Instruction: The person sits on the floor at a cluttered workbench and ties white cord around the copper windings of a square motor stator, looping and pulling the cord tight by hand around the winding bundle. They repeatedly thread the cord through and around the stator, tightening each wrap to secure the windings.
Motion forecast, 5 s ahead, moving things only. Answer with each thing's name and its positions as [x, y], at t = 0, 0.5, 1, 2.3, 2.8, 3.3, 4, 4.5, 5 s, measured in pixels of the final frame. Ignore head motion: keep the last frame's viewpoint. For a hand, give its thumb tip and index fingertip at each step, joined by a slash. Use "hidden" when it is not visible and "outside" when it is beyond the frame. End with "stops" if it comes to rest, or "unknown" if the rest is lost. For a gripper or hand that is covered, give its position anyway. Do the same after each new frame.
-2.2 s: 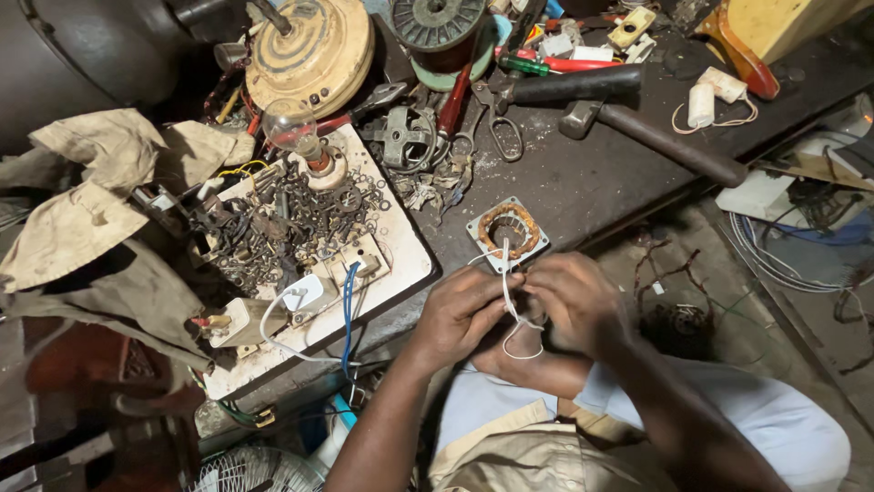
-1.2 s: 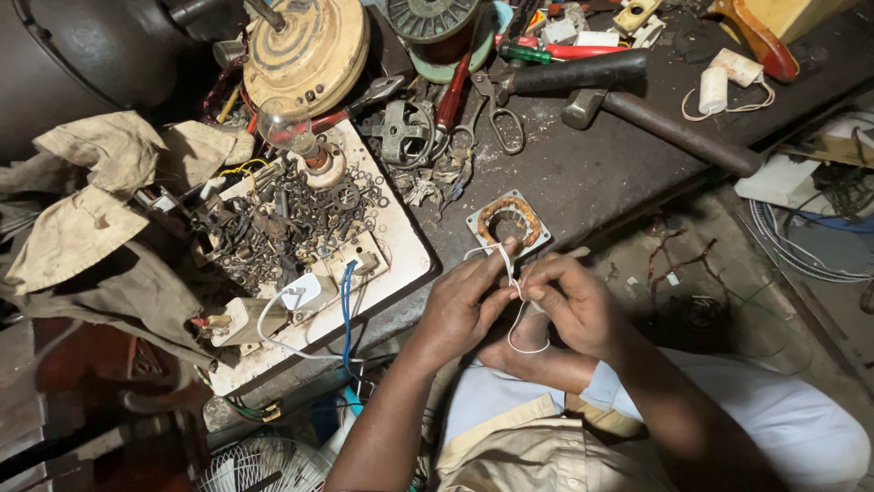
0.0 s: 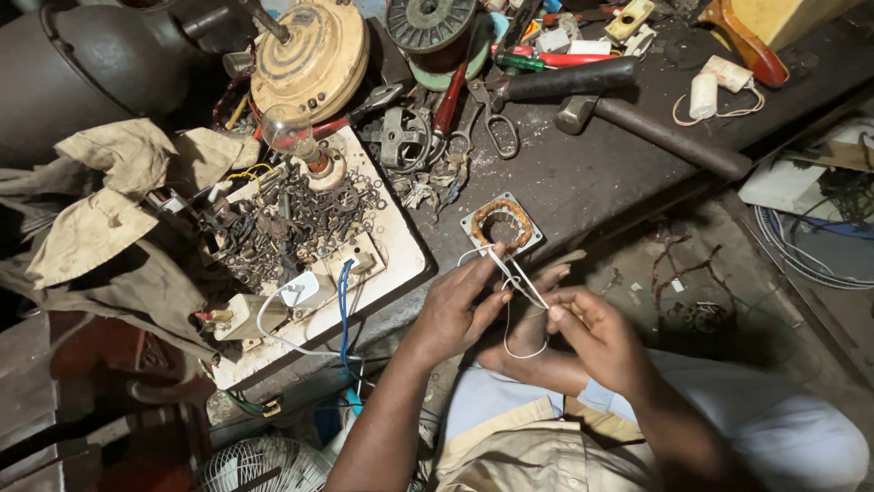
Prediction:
white cord: [520, 283] [548, 300] [534, 292] [533, 293] [546, 317] [559, 302] [506, 283] [526, 281] [550, 317]
right hand: [548, 306]/[535, 296] [618, 375]/[608, 367] [610, 310]/[614, 300] [571, 355]/[573, 357] [619, 451]/[630, 447] [742, 462]/[748, 457] [511, 266]/[517, 257] [545, 304]/[551, 302] [605, 418]/[609, 403]

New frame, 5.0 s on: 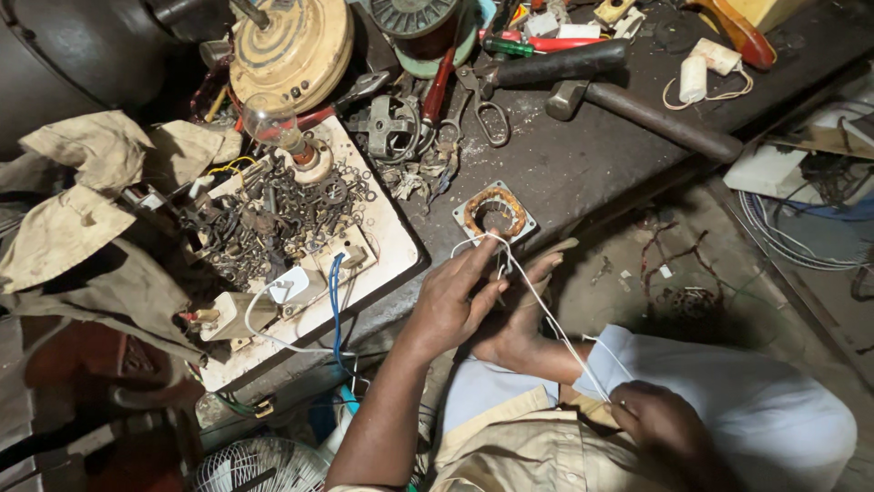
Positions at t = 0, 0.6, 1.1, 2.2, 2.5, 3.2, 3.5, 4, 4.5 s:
white cord: [544, 306] [507, 256] [505, 256] [519, 266] [519, 266] [521, 264] [513, 252] [529, 270] [497, 259]
right hand: [599, 404]/[603, 389] [529, 260]/[527, 253] [517, 267]/[520, 263] [543, 281]/[545, 271] [520, 271]/[518, 260] [548, 306]/[552, 288] [508, 285]/[513, 253] [548, 299]/[547, 292] [506, 295]/[504, 265]

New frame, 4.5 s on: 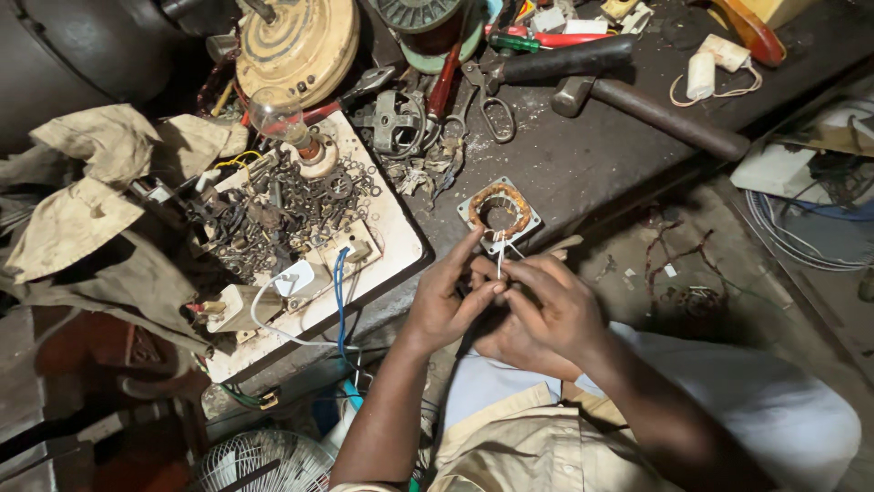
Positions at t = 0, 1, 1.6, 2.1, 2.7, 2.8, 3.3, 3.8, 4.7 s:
white cord: [501, 256] [522, 250] [518, 238] [510, 234] [531, 301] [536, 298] [525, 299] stops
left hand: [497, 285]/[479, 227] [506, 265]/[494, 228] [513, 268]/[516, 232] [507, 266]/[512, 230] [504, 266]/[508, 230] [503, 264]/[506, 230] [489, 260]/[471, 223] [487, 257]/[485, 217] [486, 235]/[500, 211]
right hand: [510, 292]/[508, 262] [522, 232]/[512, 218] [539, 245]/[541, 227] [524, 270]/[526, 262] [562, 366]/[565, 358] [571, 365]/[573, 359] [560, 371]/[562, 368] [558, 378]/[565, 376] [561, 384]/[567, 386]

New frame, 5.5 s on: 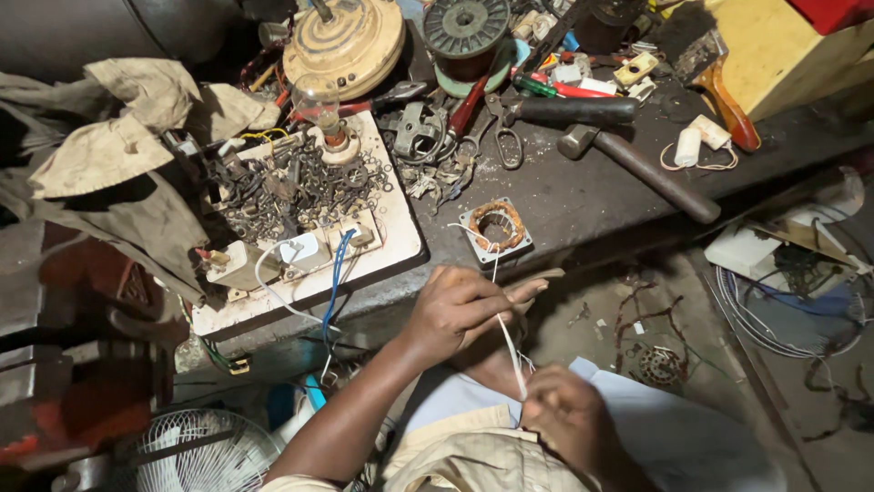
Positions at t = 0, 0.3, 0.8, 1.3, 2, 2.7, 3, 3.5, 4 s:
white cord: [507, 332] [501, 284] [501, 286] [499, 284] [490, 279] [488, 278] [497, 287] [515, 301] [520, 308]
left hand: [508, 319]/[509, 304] [517, 343]/[523, 328] [510, 340]/[520, 325] [511, 332]/[510, 319] [502, 315]/[498, 305] [502, 317]/[496, 307] [511, 352]/[512, 335] [497, 359]/[498, 340] [502, 291]/[509, 268]
right hand: [534, 399]/[533, 396] [606, 353]/[583, 315] [557, 365]/[544, 312] [548, 337]/[559, 314] [534, 336]/[540, 321] [539, 338]/[542, 333] [555, 327]/[547, 317] [530, 320]/[523, 315] [542, 324]/[537, 315]

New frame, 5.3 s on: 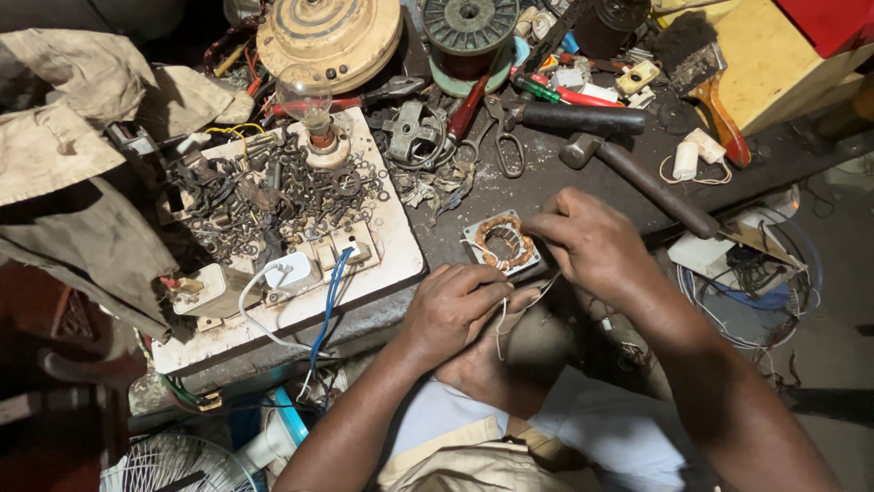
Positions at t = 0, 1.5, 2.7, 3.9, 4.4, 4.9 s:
white cord: [503, 312] [505, 288] [511, 289] [532, 293] [561, 295] [552, 322]
right hand: [544, 241]/[526, 227] [539, 286]/[537, 271] [561, 341]/[557, 333] [579, 336]/[582, 329] [676, 357]/[678, 349] [762, 430]/[773, 421]

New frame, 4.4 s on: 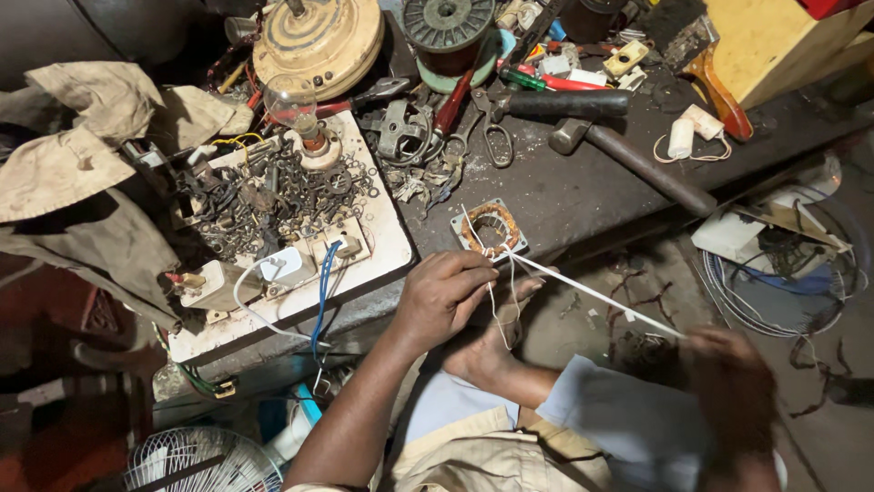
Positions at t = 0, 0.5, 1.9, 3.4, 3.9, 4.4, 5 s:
white cord: [567, 283] [562, 311] [496, 296] [511, 278] [561, 302] [546, 302] [498, 273]
right hand: [694, 343]/[696, 335] [797, 419]/[809, 409] [515, 279]/[515, 273] [533, 298]/[528, 293] [707, 407]/[707, 396] [710, 387]/[712, 373] [520, 277]/[516, 262]

